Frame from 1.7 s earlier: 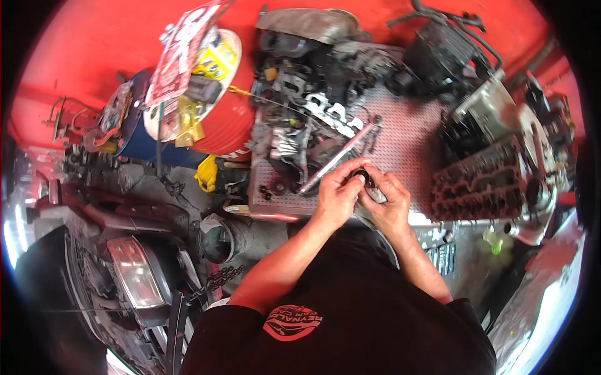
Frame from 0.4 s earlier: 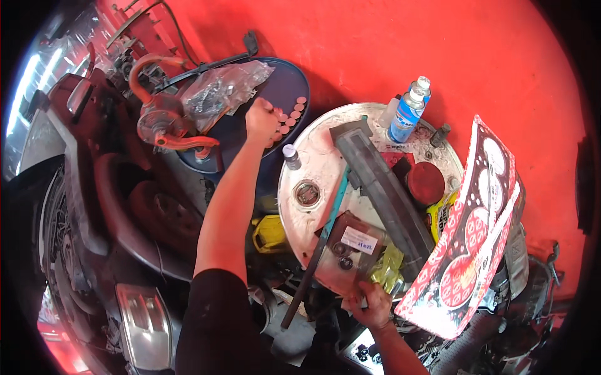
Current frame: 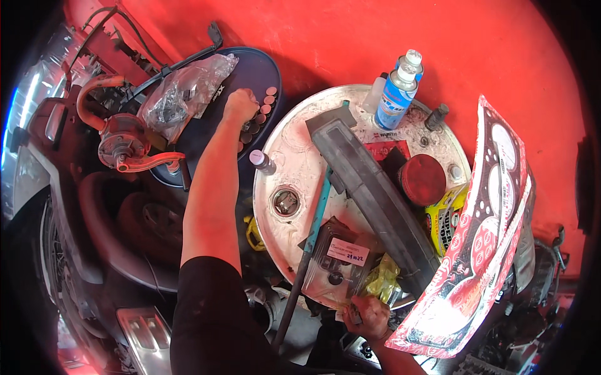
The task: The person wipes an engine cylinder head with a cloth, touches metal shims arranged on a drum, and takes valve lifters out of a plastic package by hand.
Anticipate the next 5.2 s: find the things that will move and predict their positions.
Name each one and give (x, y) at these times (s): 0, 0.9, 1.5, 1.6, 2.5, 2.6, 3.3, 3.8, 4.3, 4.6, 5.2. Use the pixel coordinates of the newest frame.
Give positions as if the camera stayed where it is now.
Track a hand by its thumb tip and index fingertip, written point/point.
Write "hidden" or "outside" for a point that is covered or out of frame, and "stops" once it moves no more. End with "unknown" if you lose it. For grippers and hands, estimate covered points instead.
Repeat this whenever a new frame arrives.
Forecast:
grey wiping cloth: (355, 315) (339, 311) outside outside outside outside outside outside outside stops
metal pliers: hidden hidden (439, 358) (439, 358) outside outside hidden hidden hidden hidden hidden
left hand: (254, 104)/(253, 101) (292, 331)/(293, 306) outside/(412, 371) (421, 364)/(423, 357) outside outside outside stops
right hand: (347, 309)/(354, 299) (344, 308)/(353, 286) outside outside outside outside outside outside outside stops

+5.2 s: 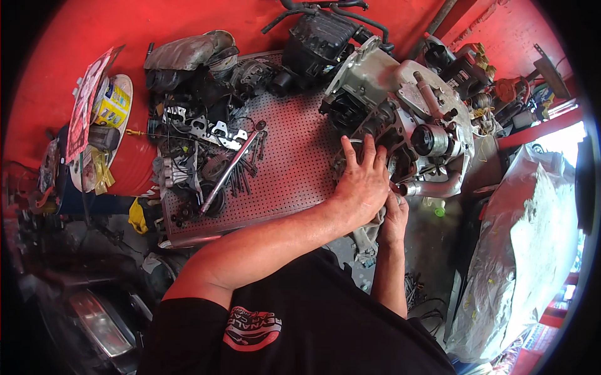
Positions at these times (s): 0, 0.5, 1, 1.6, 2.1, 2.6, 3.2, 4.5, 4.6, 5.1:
grey wiping cloth: (367, 236) (368, 232) (366, 216) (365, 234) (353, 248) (359, 241) (358, 238) (309, 225) (303, 237) (273, 303)
round metal valve lifter: hidden hidden hidden hidden hidden hidden hidden (310, 208) (306, 215) (290, 288)
left hand: (375, 189)/(378, 161) (371, 186)/(373, 162) (326, 190)/(322, 174) (416, 167)/(409, 155) (404, 172)/(402, 157) (409, 177)/(405, 159) (408, 173)/(404, 159) (296, 209)/(303, 201) (293, 212)/(298, 205) (279, 283)/(285, 279)
right hand: (385, 188)/(380, 182) (402, 185)/(390, 181) (387, 178)/(374, 172) (371, 206)/(369, 200) (366, 216)/(367, 214) (372, 210)/(371, 207) (373, 203)/(369, 197) (316, 217)/(318, 213) (306, 231)/(310, 225) (281, 299)/(289, 295)

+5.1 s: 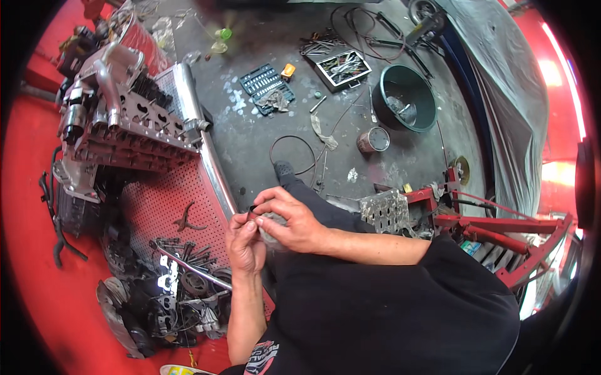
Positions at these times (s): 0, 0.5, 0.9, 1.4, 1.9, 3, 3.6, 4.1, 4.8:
grey wiping cloth: (270, 231) (318, 163) (343, 95) (358, 89) (367, 85) (283, 193) (263, 301) (276, 367) (271, 374)
black and yellow screwdriver: hidden hidden hidden hidden hidden (267, 192) (254, 320) outside (253, 374)
round metal valve lifter: (252, 212) (294, 161) (328, 94) (320, 132) (328, 155) (244, 269) outside outside outside
left hand: (251, 224)/(247, 216) (291, 169)/(285, 161) (326, 95)/(320, 92) (323, 133)/(317, 131) (332, 155)/(325, 156) (250, 273)/(243, 273) outside outside outside
right hand: (262, 223)/(257, 213) (313, 134)/(309, 134) (344, 85)/(343, 83) (359, 77)/(355, 72) (361, 78)/(360, 77) (252, 197)/(258, 196) (254, 326)/(256, 324) outside outside

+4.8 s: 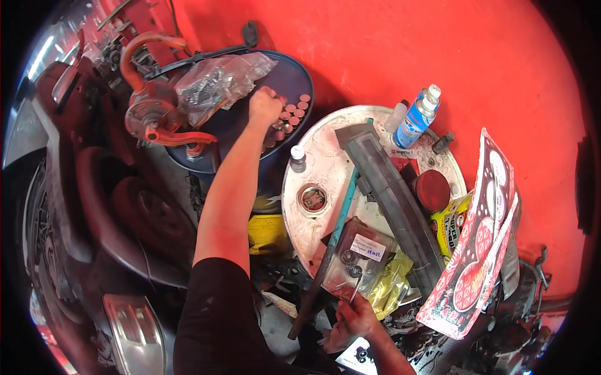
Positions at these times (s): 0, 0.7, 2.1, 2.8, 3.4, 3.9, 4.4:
left hand: (283, 100)/(273, 97) (293, 100)/(288, 93) (273, 139)/(279, 124) (268, 129)/(278, 126) (267, 138)/(277, 125) (277, 128)/(282, 108) (282, 116)/(291, 98)

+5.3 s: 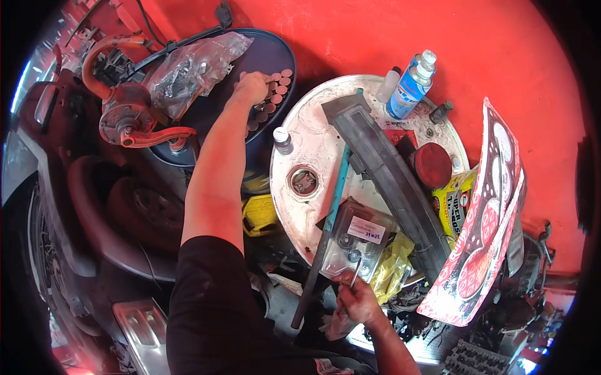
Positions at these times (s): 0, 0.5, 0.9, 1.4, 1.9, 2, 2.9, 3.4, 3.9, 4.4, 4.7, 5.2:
grey wiping cloth: (339, 323) (337, 325) (339, 323) (339, 325) (340, 324) (340, 324) (340, 321) (316, 306) (347, 366) outside (399, 363) (401, 336)
black and yellow screwdriver: (352, 284) (352, 285) (353, 284) (352, 285) (353, 284) (353, 284) (351, 285) (322, 257) (362, 327) (413, 364) (423, 366) (420, 360)
left hand: (264, 87)/(271, 81) (265, 90)/(270, 74) (253, 90)/(252, 76) (252, 99)/(255, 96) (260, 103)/(259, 94) (261, 104)/(260, 93) (244, 207)/(236, 191) (244, 256)/(239, 243) (251, 320)/(248, 315) (298, 344)/(297, 337) (283, 356)/(282, 351) (276, 362)/(274, 356)
right hand: (343, 289)/(336, 281) (342, 291)/(335, 282) (342, 290)/(335, 282) (343, 289)/(335, 281) (343, 290)/(336, 281) (343, 290)/(336, 281) (342, 285)/(337, 279) (317, 274)/(314, 262) (357, 345)/(355, 333) (401, 364)/(401, 358) (417, 358)/(414, 355) (418, 335)/(415, 335)

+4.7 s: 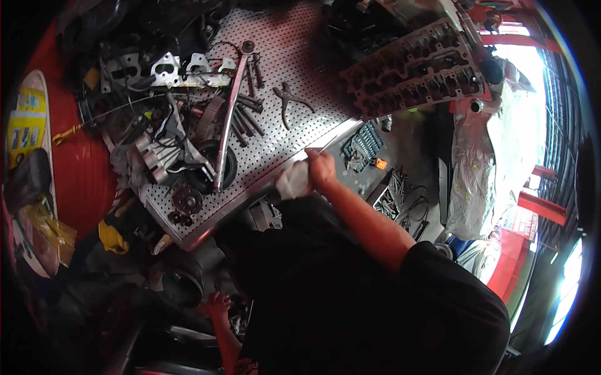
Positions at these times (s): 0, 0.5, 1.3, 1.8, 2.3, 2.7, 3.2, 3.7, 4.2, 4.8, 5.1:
grey wiping cloth: (294, 180) (267, 152) (363, 155) (362, 138) (364, 139) (366, 134) (370, 133) (375, 132) (375, 134) (383, 127) hidden
black and yellow screwdriver: (321, 153) (301, 154) (269, 156) stops
left hand: (219, 296)/(219, 291) (220, 308)/(217, 303) (207, 261)/(192, 260) (218, 303)/(208, 301) (235, 299)/(223, 297) (234, 299)/(221, 297) (222, 298)/(214, 294) (212, 295)/(202, 291) (206, 302)/(208, 295) (221, 283)/(222, 283) (218, 277)/(214, 276)
right hand: (306, 151)/(302, 151) (283, 128)/(281, 132) (364, 134)/(375, 107) (366, 112)/(383, 98) (363, 110)/(378, 99) (369, 108)/(391, 96) (381, 105)/(401, 91) (377, 104)/(397, 89) (376, 105)/(397, 89) (383, 108)/(390, 94) (381, 103)/(387, 89)

